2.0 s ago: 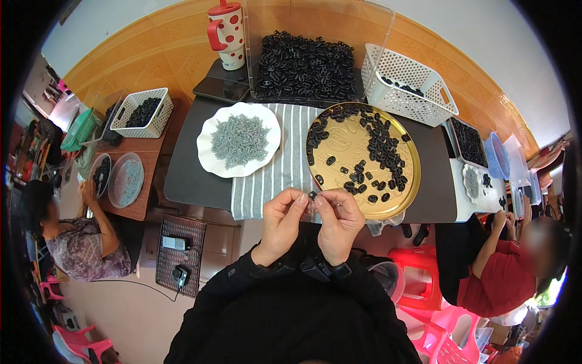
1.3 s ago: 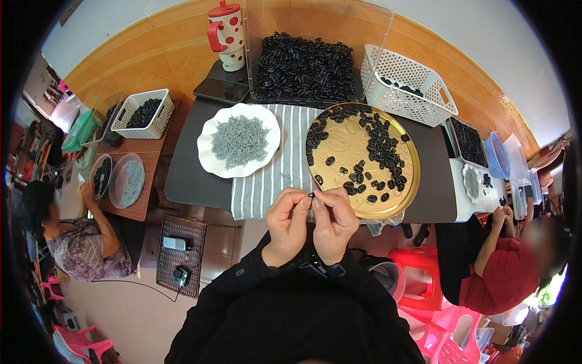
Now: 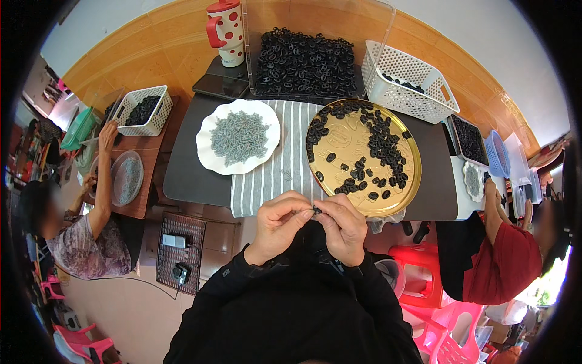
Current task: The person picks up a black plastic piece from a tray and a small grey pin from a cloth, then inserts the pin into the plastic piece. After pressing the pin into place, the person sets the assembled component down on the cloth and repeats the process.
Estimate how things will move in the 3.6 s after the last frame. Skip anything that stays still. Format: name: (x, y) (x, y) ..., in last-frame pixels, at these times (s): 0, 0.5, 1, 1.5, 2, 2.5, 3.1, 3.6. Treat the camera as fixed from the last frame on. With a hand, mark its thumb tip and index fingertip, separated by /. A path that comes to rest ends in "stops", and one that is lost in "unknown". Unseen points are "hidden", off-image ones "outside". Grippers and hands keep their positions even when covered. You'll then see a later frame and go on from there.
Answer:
black plastic piece with pin: (316, 210) (319, 206) (323, 210) (305, 198) (303, 197) (307, 201) (310, 210) (310, 213)
black oval plastic piece: (319, 176) (319, 176) (319, 176) (319, 176) (325, 175) (325, 190) (319, 197) (313, 200)
left hand: (310, 213)/(312, 211) (312, 211)/(316, 207) (318, 215)/(321, 206) (302, 203)/(302, 200) (298, 199)/(298, 195) (302, 201)/(305, 193) (305, 209)/(310, 189) (305, 213)/(310, 192)
right hand: (318, 214)/(317, 200) (318, 215)/(320, 200) (322, 212)/(331, 203) (336, 181)/(328, 170) (331, 180)/(328, 174) (329, 194)/(328, 190) (326, 196)/(321, 189) (320, 200)/(316, 193)

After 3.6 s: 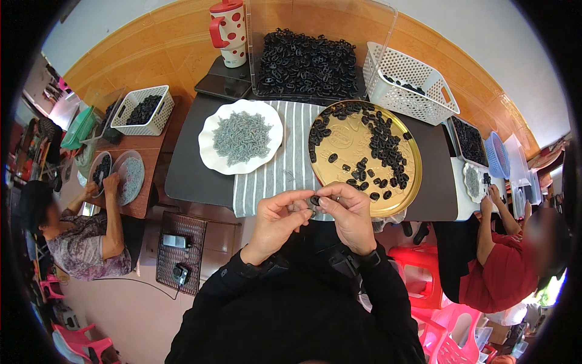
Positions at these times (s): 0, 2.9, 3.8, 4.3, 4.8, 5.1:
black plastic piece with pin: (313, 213) (317, 213) (321, 215) (423, 63) hidden hidden
black oval plastic piece: (316, 200) (318, 212) (321, 215) (423, 63) hidden hidden
black oval plastic piece: (333, 157) (333, 157) (333, 157) (333, 157) (332, 162) (319, 161)
right hand: (322, 201)/(319, 193) (317, 221)/(320, 203) (321, 222)/(324, 209) (437, 86)/(438, 80) (339, 164)/(333, 154) (350, 162)/(348, 157)

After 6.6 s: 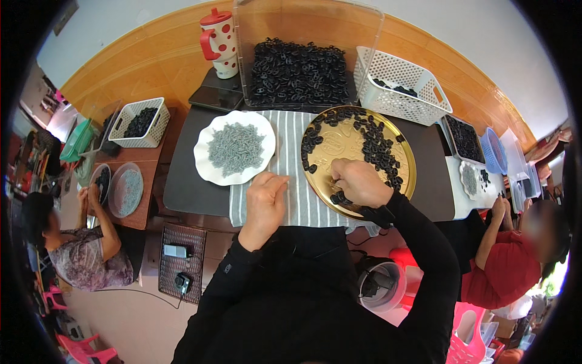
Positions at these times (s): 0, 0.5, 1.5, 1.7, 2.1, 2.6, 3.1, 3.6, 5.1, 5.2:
black oval plastic piece: (313, 168) (313, 168) (313, 168) (313, 168) (313, 168) (313, 168) (313, 168) hidden (307, 206) (307, 206)
small black plastic piece: hidden (333, 198) (313, 212) (313, 213) (312, 218) (318, 214) (356, 203) (357, 205) (323, 213) (326, 212)
small grey pin: hidden (294, 190) (310, 209) (311, 210) hidden hidden hidden hidden hidden hidden
left hand: (282, 187)/(286, 181) (289, 195)/(294, 185) (308, 217)/(311, 201) (308, 217)/(311, 201) (310, 221)/(313, 204) (315, 226)/(317, 211) (307, 181)/(308, 167) (320, 178)/(323, 172) (304, 208)/(313, 199) (302, 208)/(312, 196)
right hand: (342, 185)/(340, 178) (340, 201)/(334, 192) (319, 212)/(316, 203) (320, 214)/(315, 205) (318, 219)/(313, 210) (324, 214)/(321, 205) (355, 207)/(358, 195) (354, 211)/(361, 198) (319, 219)/(326, 205) (323, 217)/(329, 204)

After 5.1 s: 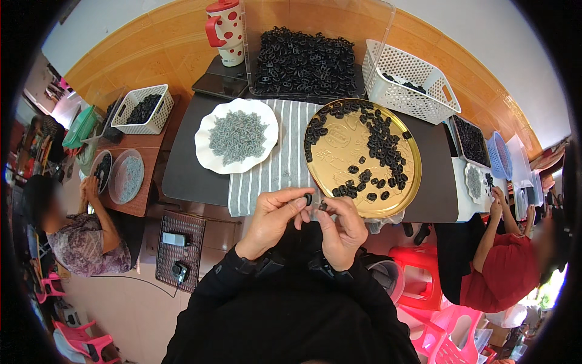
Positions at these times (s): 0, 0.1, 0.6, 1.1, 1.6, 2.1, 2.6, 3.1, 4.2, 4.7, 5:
black oval plastic piece: (307, 198) (307, 199) (308, 200) (310, 203) (312, 204) (313, 203) (313, 204) (314, 204) (311, 212) (310, 214) (311, 218)
small black plastic piece: (323, 207) (326, 206) (318, 208) (315, 209) (314, 209) (313, 209) (313, 209) (314, 206) (311, 212) (310, 215) (312, 218)
left hand: (304, 201)/(314, 192) (302, 201)/(312, 188) (302, 203)/(311, 191) (306, 208)/(315, 195) (306, 208)/(315, 195) (306, 206)/(314, 195) (307, 208)/(314, 197) (312, 215)/(317, 196) (310, 223)/(313, 202) (309, 223)/(313, 206) (309, 226)/(315, 210)
right hand: (319, 212)/(326, 199) (323, 210)/(329, 198) (318, 212)/(323, 200) (313, 212)/(319, 201) (320, 211)/(319, 203) (321, 211)/(320, 205) (319, 212)/(319, 208) (320, 211)/(323, 197) (315, 219)/(317, 206) (315, 220)/(317, 210) (315, 223)/(318, 216)

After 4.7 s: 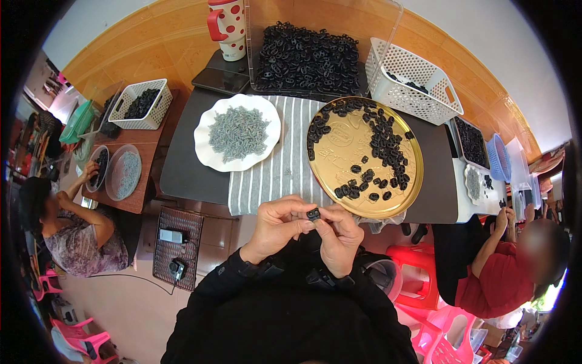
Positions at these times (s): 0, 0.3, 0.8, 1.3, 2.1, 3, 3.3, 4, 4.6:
left hand: (311, 223)/(316, 206) (312, 227)/(317, 210) (310, 227)/(316, 212) (312, 225)/(318, 209) (305, 218)/(312, 214) (306, 204)/(313, 199) (291, 203)/(294, 199) (277, 181)/(277, 179) (283, 187)/(285, 181)
right hand: (317, 220)/(320, 210) (318, 223)/(321, 216) (315, 223)/(319, 217) (316, 220)/(319, 215) (319, 220)/(322, 207) (439, 77)/(435, 76) (380, 120)/(379, 116) (372, 136)/(371, 136) (359, 155)/(357, 147)

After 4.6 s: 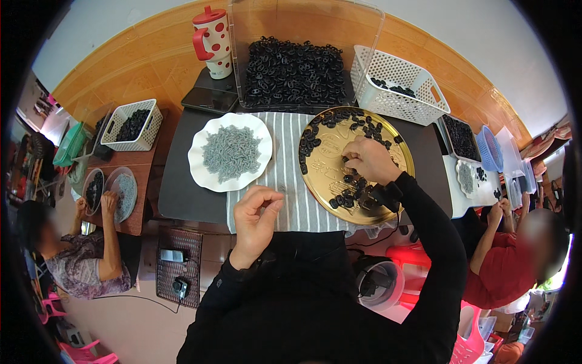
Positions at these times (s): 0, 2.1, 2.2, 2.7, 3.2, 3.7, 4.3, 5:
small black plastic piece: (346, 159) (319, 237) (319, 237) (319, 238) (319, 236) (316, 230) (319, 223) (319, 224)
left hand: (279, 202)/(281, 196) (311, 235)/(318, 224) (312, 236)/(319, 225) (312, 238)/(318, 227) (313, 239)/(318, 226) (308, 228)/(311, 230) (311, 220)/(318, 223) (311, 229)/(316, 226)
right hand: (351, 164)/(349, 157) (325, 235)/(325, 222) (324, 236)/(325, 222) (323, 237)/(324, 226) (324, 235)/(329, 232) (318, 235)/(320, 223) (322, 223)/(324, 216) (325, 226)/(324, 219)

